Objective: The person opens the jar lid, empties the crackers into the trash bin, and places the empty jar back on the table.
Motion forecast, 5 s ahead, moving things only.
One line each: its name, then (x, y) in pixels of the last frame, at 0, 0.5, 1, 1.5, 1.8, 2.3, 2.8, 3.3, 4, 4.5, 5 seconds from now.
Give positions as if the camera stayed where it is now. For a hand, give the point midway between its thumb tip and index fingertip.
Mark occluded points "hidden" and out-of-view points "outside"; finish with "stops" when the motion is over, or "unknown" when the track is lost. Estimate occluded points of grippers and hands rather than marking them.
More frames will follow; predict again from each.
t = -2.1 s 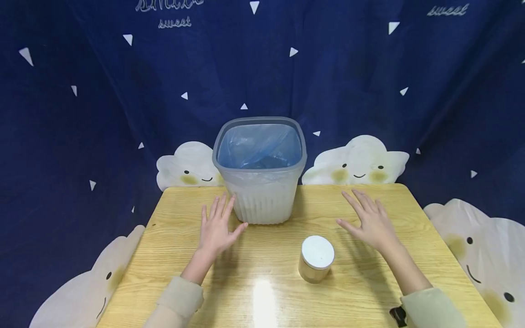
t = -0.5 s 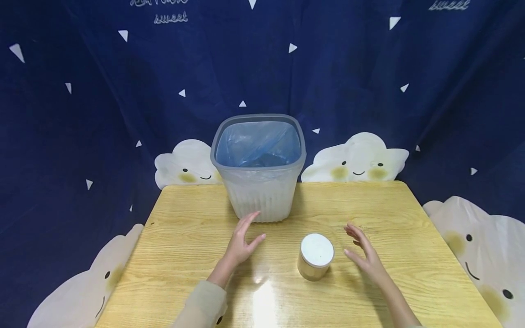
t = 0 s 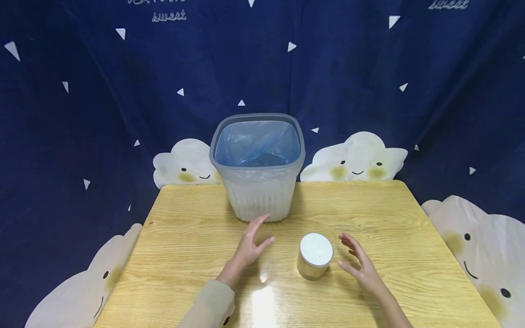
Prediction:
left hand: (274, 226) (286, 235) (297, 241) (305, 243) (309, 244) (313, 247) (317, 250) stops
right hand: (343, 247) (337, 253) (330, 257) (326, 259) (325, 258) stops

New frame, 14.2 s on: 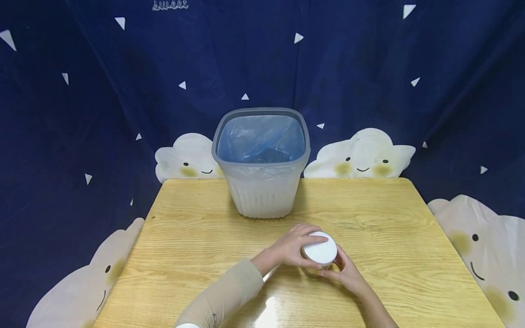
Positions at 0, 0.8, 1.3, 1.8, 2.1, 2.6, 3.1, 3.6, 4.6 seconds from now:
white round jar lid: (320, 248) (321, 248) (321, 247) (321, 247) (321, 246) (319, 236) (313, 232) (306, 229) (284, 228)
left hand: (326, 254) (327, 253) (327, 252) (328, 252) (328, 251) (327, 241) (321, 237) (314, 233) (292, 230)

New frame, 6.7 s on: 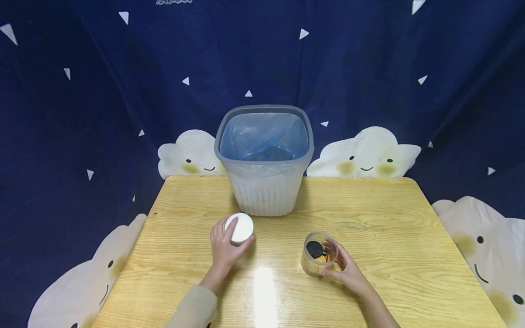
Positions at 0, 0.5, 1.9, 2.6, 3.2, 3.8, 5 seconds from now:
white round jar lid: (239, 228) (230, 228) (207, 232) (201, 235) (198, 238) (195, 240) (194, 241)
left hand: (248, 229) (239, 229) (214, 232) (209, 235) (206, 237) (203, 238) (202, 241)

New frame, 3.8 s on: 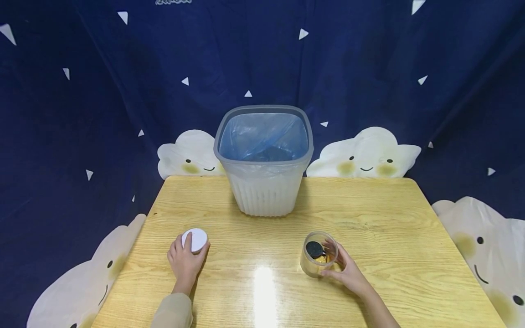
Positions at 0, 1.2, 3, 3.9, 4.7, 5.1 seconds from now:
left hand: (202, 239) (202, 241) (192, 200) (196, 159) (204, 137) (212, 128)

